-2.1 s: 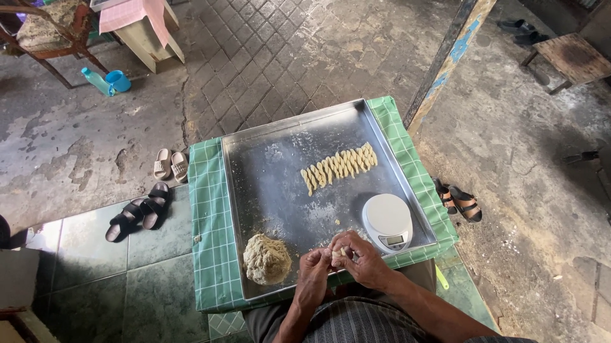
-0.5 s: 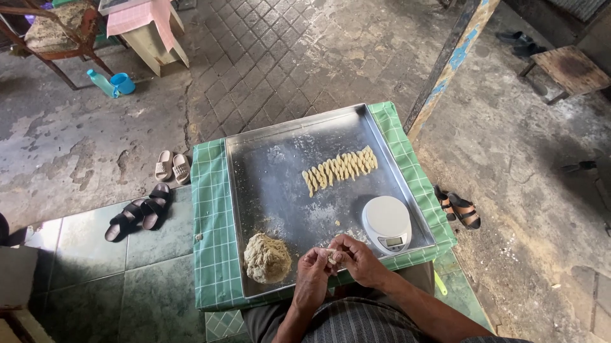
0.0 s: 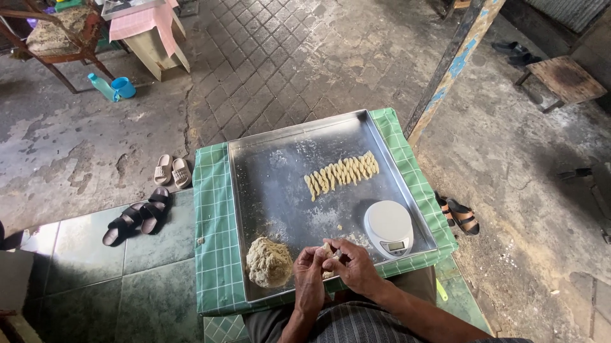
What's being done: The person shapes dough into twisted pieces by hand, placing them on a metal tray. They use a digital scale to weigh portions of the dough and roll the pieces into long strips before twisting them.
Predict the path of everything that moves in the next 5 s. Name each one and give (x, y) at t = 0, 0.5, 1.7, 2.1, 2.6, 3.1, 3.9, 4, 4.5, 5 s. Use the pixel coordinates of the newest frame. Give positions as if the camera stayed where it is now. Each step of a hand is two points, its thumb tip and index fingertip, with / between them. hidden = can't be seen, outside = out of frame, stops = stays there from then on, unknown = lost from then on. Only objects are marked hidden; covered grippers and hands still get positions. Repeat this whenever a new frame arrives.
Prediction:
left hand: (320, 251)/(327, 255) (321, 251)/(329, 261) (324, 246)/(335, 254) (324, 249)/(332, 247) (325, 251)/(327, 246) (324, 246)/(328, 247) (334, 248)/(336, 242) (335, 249)/(337, 254) (326, 244)/(331, 250) (324, 243)/(337, 250)
right hand: (323, 263)/(323, 240) (330, 251)/(330, 251) (331, 248)/(340, 247) (333, 248)/(333, 250) (332, 248)/(329, 245) (327, 254)/(327, 238) (332, 248)/(327, 240) (333, 247)/(328, 239) (330, 248)/(327, 245) (330, 247)/(328, 246)

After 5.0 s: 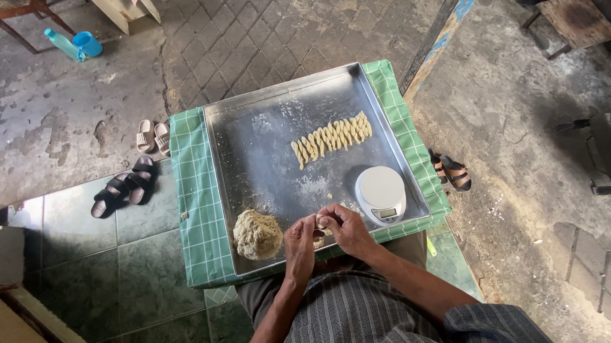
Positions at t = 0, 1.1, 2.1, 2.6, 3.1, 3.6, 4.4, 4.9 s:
left hand: (313, 217)/(327, 223) (306, 217)/(317, 207) (276, 217)/(305, 156) (247, 168)/(266, 126) (248, 182)/(264, 152) (254, 186)/(275, 163) (257, 186)/(281, 158) (247, 177)/(272, 159)
right hand: (320, 219)/(318, 218) (311, 222)/(313, 222) (269, 201)/(316, 136) (259, 181)/(277, 137) (263, 149)/(292, 110) (255, 176)/(266, 133) (284, 184)/(289, 155) (270, 142)/(287, 115)

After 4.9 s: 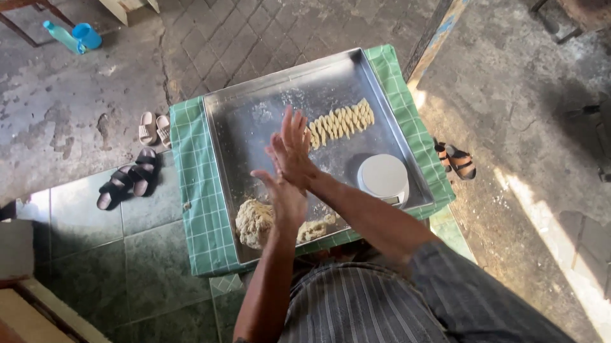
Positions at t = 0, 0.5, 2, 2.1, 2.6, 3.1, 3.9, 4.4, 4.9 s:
left hand: (249, 168)/(275, 149) (269, 176)/(276, 146) (300, 193)/(294, 169) (299, 195)/(296, 170) (300, 200)/(295, 174) (305, 223)/(304, 223) (306, 246)/(303, 251) stops
right hand: (273, 132)/(290, 104) (262, 140)/(273, 107) (307, 188)/(298, 168) (303, 190)/(297, 169) (306, 192)/(303, 172) (337, 206)/(336, 205) (274, 194)/(263, 172) (268, 192)/(255, 166) (273, 192)/(261, 172)

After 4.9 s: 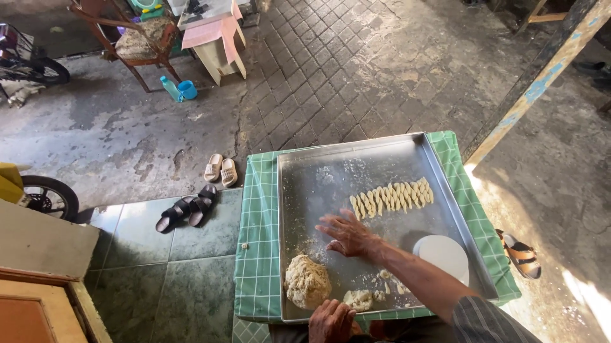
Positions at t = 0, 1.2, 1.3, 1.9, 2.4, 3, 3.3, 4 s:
small piece of dough: hidden (358, 259) (358, 258) (352, 247) (351, 248) hidden hidden hidden
left hand: (354, 309)/(347, 314) (344, 285)/(345, 293) (347, 273)/(345, 263) (349, 253)/(346, 254) (335, 266)/(346, 240) (353, 276)/(349, 252) (344, 261)/(347, 238) (355, 273)/(347, 250)
right hand: (325, 248)/(316, 227) (359, 259)/(360, 260) (355, 256)/(359, 259) (357, 252)/(355, 251) (362, 268)/(354, 244) (356, 277)/(356, 251) (352, 260)/(352, 235) (359, 275)/(357, 247)

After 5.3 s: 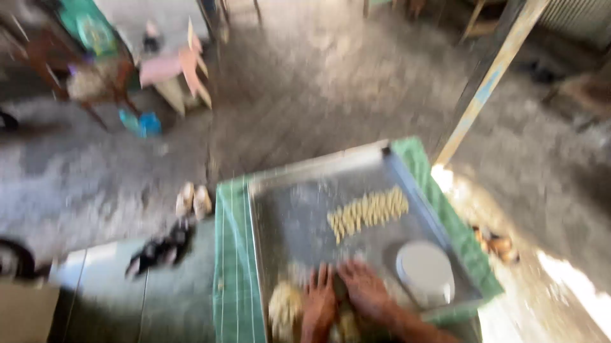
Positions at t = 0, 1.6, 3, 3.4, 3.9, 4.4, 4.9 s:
small piece of dough: hidden (347, 278) hidden hidden (336, 260) (330, 264) (324, 274)
left hand: (336, 292)/(331, 266) (329, 286)/(332, 281) (305, 245)/(313, 227) (312, 255)/(326, 235) (301, 259)/(328, 238) (320, 248)/(316, 234) (300, 264)/(323, 250)
right hand: (351, 289)/(340, 267) (358, 275)/(358, 272) (321, 266)/(321, 237) (327, 235)/(336, 212) (350, 219)/(355, 208) (332, 260)/(331, 250) (328, 277)/(324, 278)

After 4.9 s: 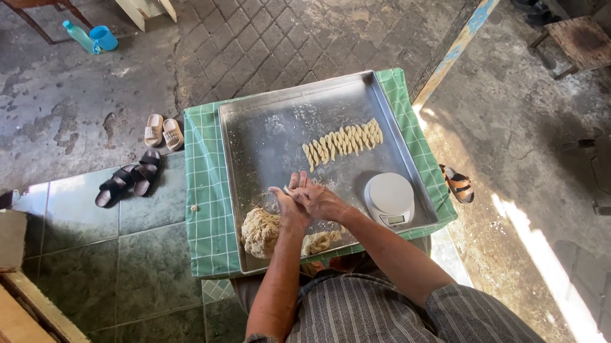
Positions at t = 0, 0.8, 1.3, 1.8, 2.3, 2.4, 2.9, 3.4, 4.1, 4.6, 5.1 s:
small piece of dough: (292, 192) (296, 192) (298, 199) (313, 191) (313, 192) (311, 193) (312, 195) (314, 196) (315, 195) (315, 192) (313, 190)
left hand: (268, 184)/(291, 171) (267, 192)/(297, 169) (279, 186)/(292, 179) (293, 203)/(282, 198) (328, 233)/(325, 221) (328, 234)/(325, 221) (312, 221)/(311, 197) (306, 227)/(309, 200) (301, 203)/(302, 203) (309, 215)/(307, 188) (308, 218)/(309, 191)
right hand: (296, 195)/(292, 197) (295, 174)/(295, 162) (310, 199)/(312, 194) (337, 201)/(337, 203) (332, 201)/(328, 205) (323, 194)/(318, 197) (320, 204)/(314, 191) (314, 217)/(318, 194) (333, 198)/(324, 192) (313, 203)/(313, 183) (314, 211)/(316, 188)

